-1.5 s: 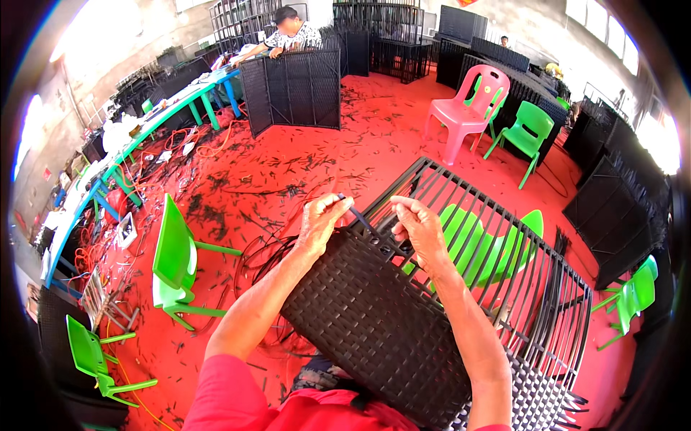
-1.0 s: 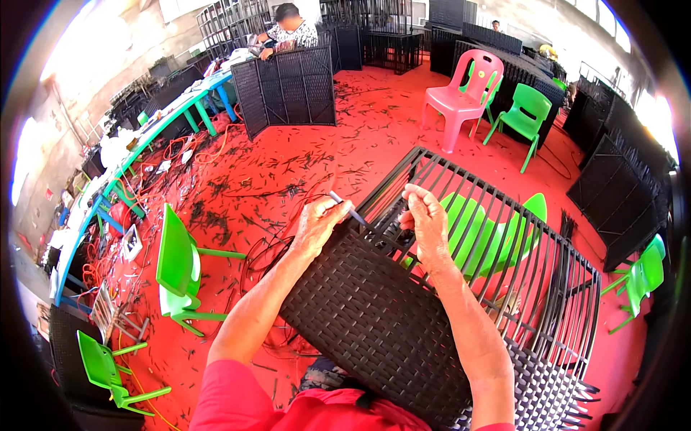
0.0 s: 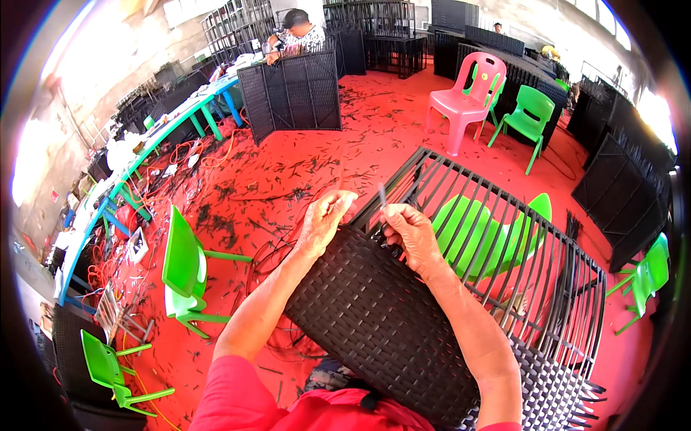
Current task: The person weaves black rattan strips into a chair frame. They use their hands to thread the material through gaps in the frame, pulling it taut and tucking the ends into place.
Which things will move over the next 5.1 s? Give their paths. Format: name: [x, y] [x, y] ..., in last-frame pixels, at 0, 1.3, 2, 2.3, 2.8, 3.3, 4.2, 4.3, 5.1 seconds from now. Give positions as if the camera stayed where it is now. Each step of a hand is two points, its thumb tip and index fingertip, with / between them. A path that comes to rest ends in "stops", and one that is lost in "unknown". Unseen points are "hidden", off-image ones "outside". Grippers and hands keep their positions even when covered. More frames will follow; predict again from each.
partly woven black rattan chair frame: [447, 297] [447, 297] [447, 297] [447, 297] [442, 293] [449, 299] [460, 302] [459, 303] [464, 299]
long black rattan strip: [384, 211] [370, 221] [373, 216] [363, 220] [382, 230] [367, 225] [336, 187] [336, 188] [343, 202]
left hand: [351, 196]/[354, 202] [364, 219]/[358, 217] [373, 203]/[368, 208] [301, 174]/[301, 180] [350, 205]/[351, 224] [347, 209]/[333, 217] [352, 196]/[353, 197] [353, 196]/[354, 198] [352, 202]/[354, 202]
right hand: [390, 208]/[384, 210] [377, 221]/[377, 224] [379, 217]/[376, 214] [424, 251]/[421, 239] [498, 328]/[508, 307] stops

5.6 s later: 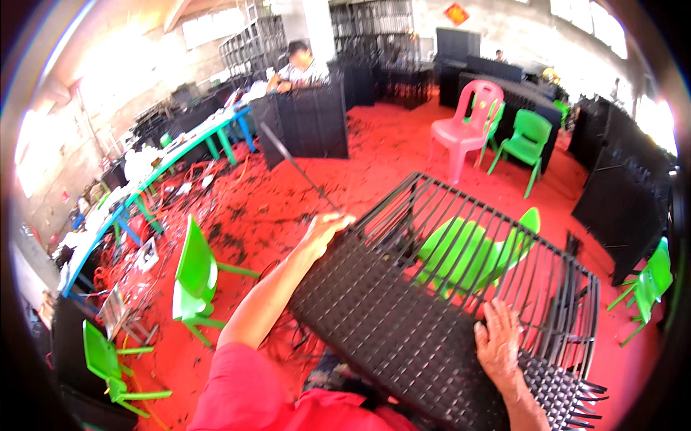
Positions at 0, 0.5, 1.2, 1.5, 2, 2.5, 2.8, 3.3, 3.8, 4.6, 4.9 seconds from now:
partly woven black rattan chair frame: [443, 300] [436, 297] [442, 301] [446, 301] [456, 305] [453, 306] [453, 305] [451, 308] [442, 304] stops
long black rattan strip: [337, 211] [341, 213] [339, 215] [345, 212] [346, 218] [346, 219] [347, 218] [350, 220] [363, 230] [429, 262] [440, 268]
left hand: [351, 216]/[353, 217] [348, 214]/[352, 216] [345, 216]/[348, 217] [349, 213]/[354, 215] [349, 216]/[351, 217] [349, 215]/[350, 218] [350, 215]/[351, 216] [351, 216]/[354, 219] [317, 188]/[324, 192] [344, 195]/[346, 196] [351, 213]/[351, 220]

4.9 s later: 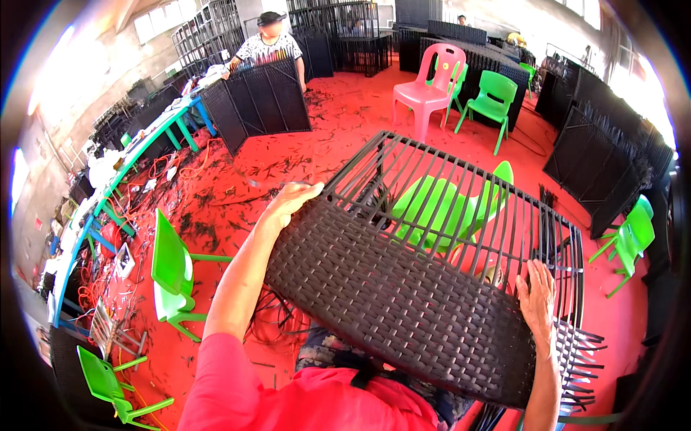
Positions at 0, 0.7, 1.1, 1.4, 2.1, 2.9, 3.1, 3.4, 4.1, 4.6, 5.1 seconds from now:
partly woven black rattan chair frame: [424, 259] [422, 272] [432, 271] stops
long black rattan strip: [416, 227] [453, 241] [455, 240] [433, 236] [432, 229] [453, 240] [456, 238] [482, 252] [433, 232] [466, 254] [468, 259]
left hand: [316, 180]/[317, 188] [304, 173]/[302, 177] [275, 162]/[277, 166] [248, 172]/[260, 178] [288, 172]/[296, 182] [296, 167]/[301, 176] [261, 162]/[268, 164] [314, 169]/[317, 182] [263, 153]/[266, 158] [257, 153]/[267, 156] [253, 154]/[261, 157]
right hand: [523, 277]/[534, 261] [586, 275]/[587, 269] [584, 269]/[576, 280] [574, 258]/[575, 248] [606, 292]/[604, 285] [617, 311]/[617, 300] [614, 307]/[615, 302] [621, 315]/[621, 310] [624, 312]/[621, 307] [616, 322]/[615, 319] [614, 326]/[613, 325]

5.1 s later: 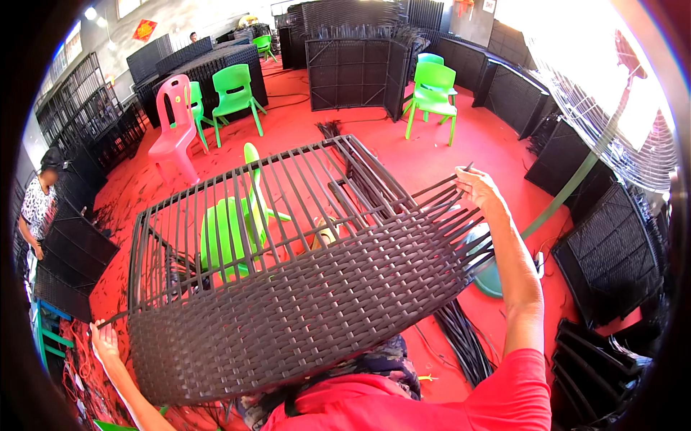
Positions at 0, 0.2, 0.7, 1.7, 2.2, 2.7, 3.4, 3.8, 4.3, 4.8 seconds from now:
partly woven black rattan chair frame: [292, 264] [292, 264] [292, 264] [292, 264] [292, 264] [292, 264] [296, 264] [283, 271] [257, 277] [250, 280]
long black rattan strip: [283, 244] [284, 244] [288, 245] [299, 240] [294, 242] [291, 242] [291, 242] [278, 256] [245, 274] [239, 279]
left hand: [90, 319]/[97, 315] [85, 324]/[92, 318] [86, 337]/[93, 332] unknown
right hand: [460, 165]/[460, 165] [455, 169]/[456, 168] [451, 178]/[447, 179] [453, 178]/[445, 180] [449, 179]/[443, 181] [452, 137]/[453, 130] [365, 242]/[374, 211] [366, 239]/[366, 216] [356, 254]/[348, 231] [355, 256]/[346, 234]

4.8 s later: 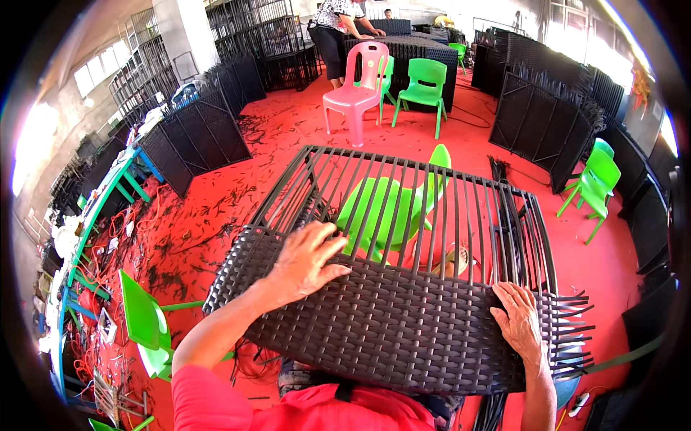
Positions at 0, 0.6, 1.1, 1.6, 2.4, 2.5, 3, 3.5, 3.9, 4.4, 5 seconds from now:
partly woven black rattan chair frame: [391, 269] [413, 279] [419, 282] [429, 276] [422, 270] [431, 273] [423, 269] stops
long black rattan strip: [391, 266] [434, 277] hidden hidden hidden hidden hidden hidden hidden hidden hidden
long black rattan strip: hidden hidden hidden hidden outside outside outside [520, 372] [527, 350] [546, 352] [552, 367]
left hand: [342, 267]/[339, 236] [263, 245]/[266, 229] [298, 251]/[302, 225] [468, 319]/[468, 271] [460, 317]/[475, 278] [473, 340]/[500, 316] [516, 399]/[529, 396] [527, 275]/[523, 298] [553, 319]/[548, 352] [535, 290]/[532, 297] [545, 354]/[556, 348]
right hand: [495, 308]/[500, 285] [490, 308]/[512, 279] [488, 427]/[491, 404] [439, 412]/[441, 409] [463, 409]/[460, 399] [508, 417]/[505, 400] [493, 413]/[488, 413] [516, 427]/[515, 429] [525, 383]/[526, 372] [548, 392]/[559, 381] [556, 357]/[547, 358]

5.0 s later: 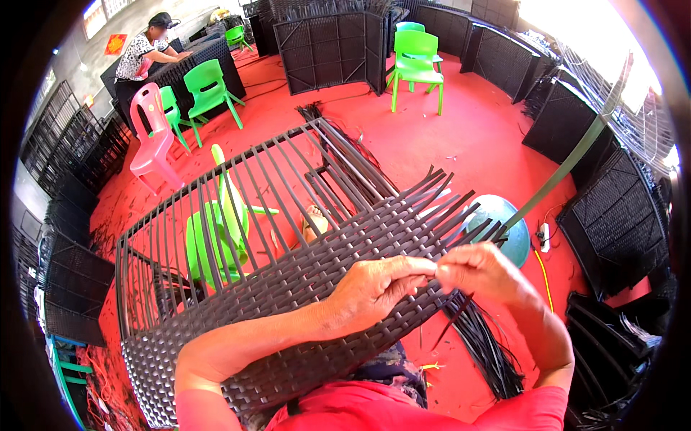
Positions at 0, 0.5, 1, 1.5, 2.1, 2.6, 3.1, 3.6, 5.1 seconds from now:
partly woven black rattan chair frame: [281, 259] [288, 251] [290, 247] [289, 245] [290, 244] [294, 245] [295, 248] [293, 251] [285, 257]
long black rattan strip: [443, 282] [395, 148] [399, 176] [394, 183] [390, 186] [393, 188] [391, 190] [365, 208] [337, 206]
left hand: [416, 280]/[429, 263] [363, 195]/[362, 189] [366, 191]/[362, 185] [367, 190]/[366, 189] [372, 193]/[365, 181] [373, 201]/[371, 196] [370, 204]/[367, 201] [326, 221]/[322, 221] [331, 206]/[327, 203]
right hand: [439, 270]/[433, 273] [418, 132]/[419, 130] [414, 165]/[418, 165] [406, 175]/[406, 172] [399, 181]/[400, 182] [404, 168]/[398, 162] [380, 330]/[372, 322] [377, 326]/[370, 317] [344, 203]/[353, 201]

